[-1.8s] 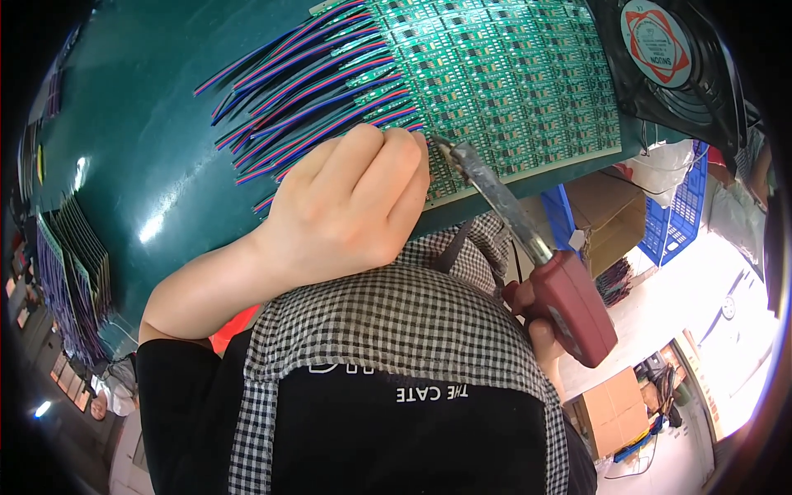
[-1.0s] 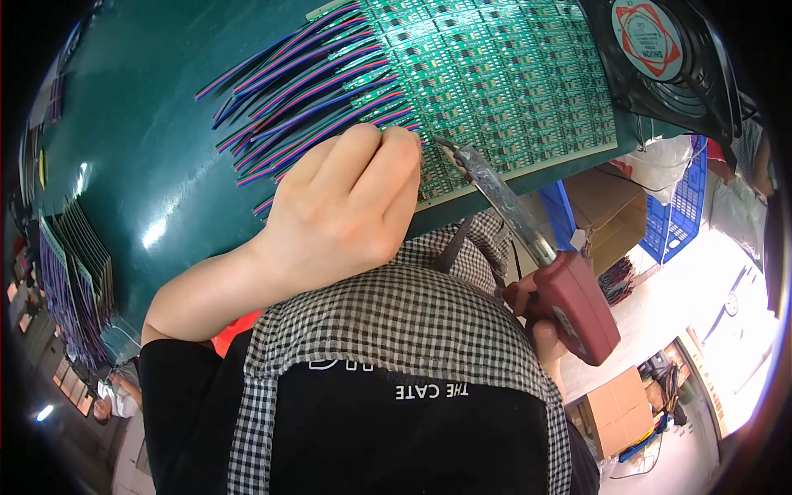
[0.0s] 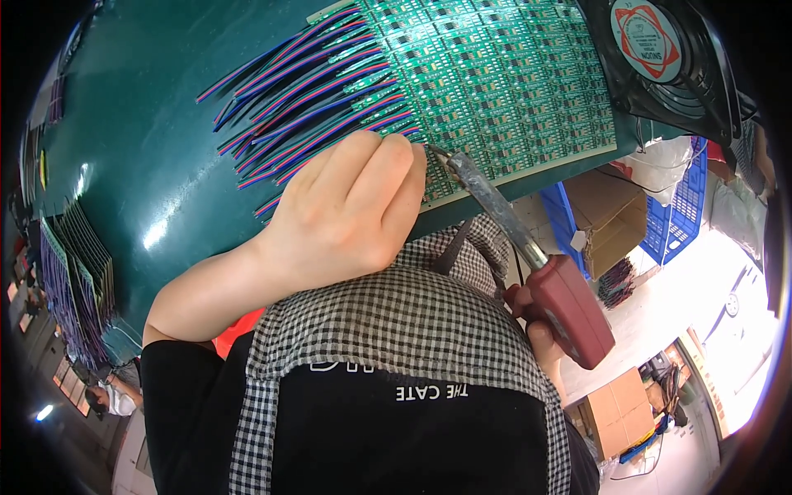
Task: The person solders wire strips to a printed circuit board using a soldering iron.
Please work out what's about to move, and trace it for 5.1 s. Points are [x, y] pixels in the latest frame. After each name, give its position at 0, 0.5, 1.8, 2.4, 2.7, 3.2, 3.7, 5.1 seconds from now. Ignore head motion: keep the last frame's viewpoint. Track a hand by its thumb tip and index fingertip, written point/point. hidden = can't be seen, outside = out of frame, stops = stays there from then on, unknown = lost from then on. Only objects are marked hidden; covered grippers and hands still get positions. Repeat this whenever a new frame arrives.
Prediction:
red-handled soldering gun: [548, 275] [567, 281] [704, 300] [679, 335] [596, 288] [556, 282] [550, 281] [548, 280]
multicolored wire strip: [267, 208] [268, 208] [338, 233] [338, 233] hidden hidden hidden hidden
multicolored wire strip: hidden hidden outside [358, 73] [264, 210] [264, 210] hidden [275, 221]
left hand: [393, 165]/[403, 151] [392, 165]/[405, 150] outside [397, 113]/[403, 93] [397, 178]/[416, 155] [395, 178]/[409, 156] [391, 180]/[416, 152] [399, 173]/[405, 164]
right hand: [507, 331]/[540, 272] [532, 335]/[552, 268] [686, 302]/[694, 277] [655, 355]/[660, 301] [577, 303]/[565, 291] [515, 343]/[546, 278] [511, 340]/[544, 277] [508, 338]/[540, 279]

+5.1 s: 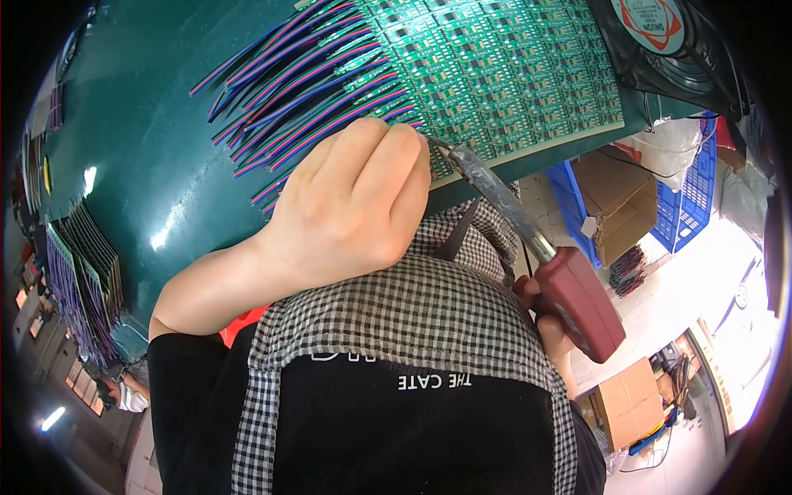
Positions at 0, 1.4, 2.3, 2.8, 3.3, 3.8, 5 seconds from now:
red-handled soldering gun: [557, 266] [560, 266] [755, 195] [712, 304] [580, 269] [564, 274] [558, 278]
multicolored wire strip: [270, 209] [276, 214] [334, 217] [334, 217] hidden hidden hidden
multicolored wire strip: hidden hidden hidden outside [277, 214] [280, 208] [281, 217]
left hand: [397, 156]/[402, 146] [400, 164]/[407, 150] [335, 29]/outside outside [402, 184]/[426, 156] [399, 185]/[424, 154] [406, 175]/[415, 159]
right hand: [516, 326]/[549, 264] [515, 325]/[548, 262] [732, 193]/[742, 180] [694, 316]/[702, 284] [556, 325]/[562, 261] [517, 332]/[553, 269] [516, 334]/[553, 273]

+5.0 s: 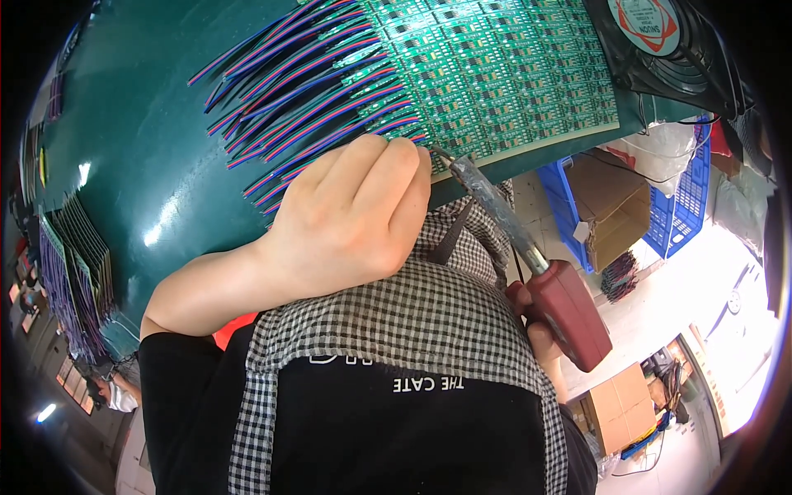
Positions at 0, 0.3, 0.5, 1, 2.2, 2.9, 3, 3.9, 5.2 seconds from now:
red-handled soldering gun: [549, 280] [550, 281] [550, 282] [559, 285] [578, 275] [594, 271] [591, 274] [559, 286] [557, 283]
multicolored wire strip: [271, 213] [271, 222] [272, 223] [274, 224] [296, 223] [328, 206] [328, 206] hidden hidden
multicolored wire strip: hidden hidden hidden hidden hidden hidden outside [264, 212] [267, 222]
left hand: [397, 172]/[406, 155] [398, 169]/[402, 158] [396, 170]/[400, 158] [397, 177]/[397, 163] [406, 196]/[428, 166] outside outside [393, 184]/[413, 165] [398, 181]/[405, 170]
right hand: [506, 336]/[544, 275] [506, 337]/[543, 278] [497, 334]/[540, 280] [509, 341]/[525, 280] [556, 327]/[538, 270] [564, 330]/[567, 257] [567, 331]/[573, 257] [530, 341]/[537, 279] [516, 329]/[549, 274]

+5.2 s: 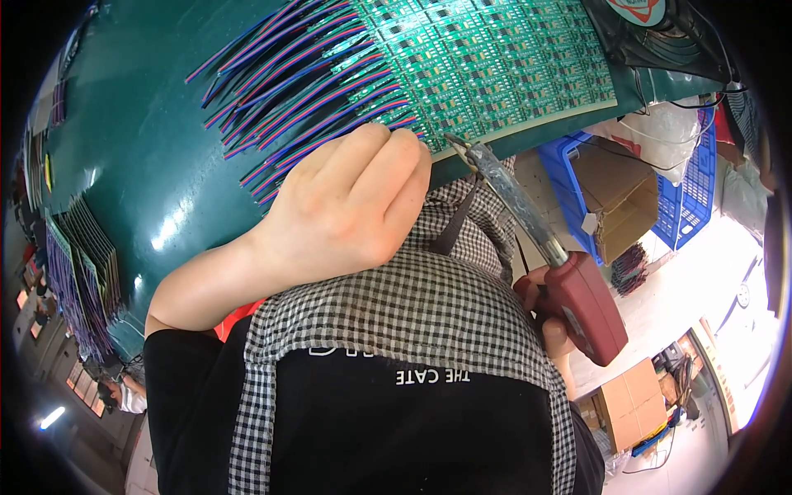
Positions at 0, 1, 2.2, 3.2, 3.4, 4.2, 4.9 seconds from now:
red-handled soldering gun: [566, 271] [552, 275] [553, 274] [732, 214] [717, 246] [626, 285] [640, 227]
multicolored wire strip: [267, 212] [271, 214] [275, 222] [360, 182] stops
left hand: [397, 166]/[403, 153] [398, 167]/[416, 150] [403, 173]/[397, 172] outside outside [188, 98]/[186, 81] [317, 53]/[318, 35]
right hand: [524, 319]/[557, 262] [507, 332]/[545, 273] [515, 327]/[544, 267] [709, 222]/[717, 202] [694, 251]/[706, 232] [602, 336]/[599, 257] [604, 289]/[618, 219]

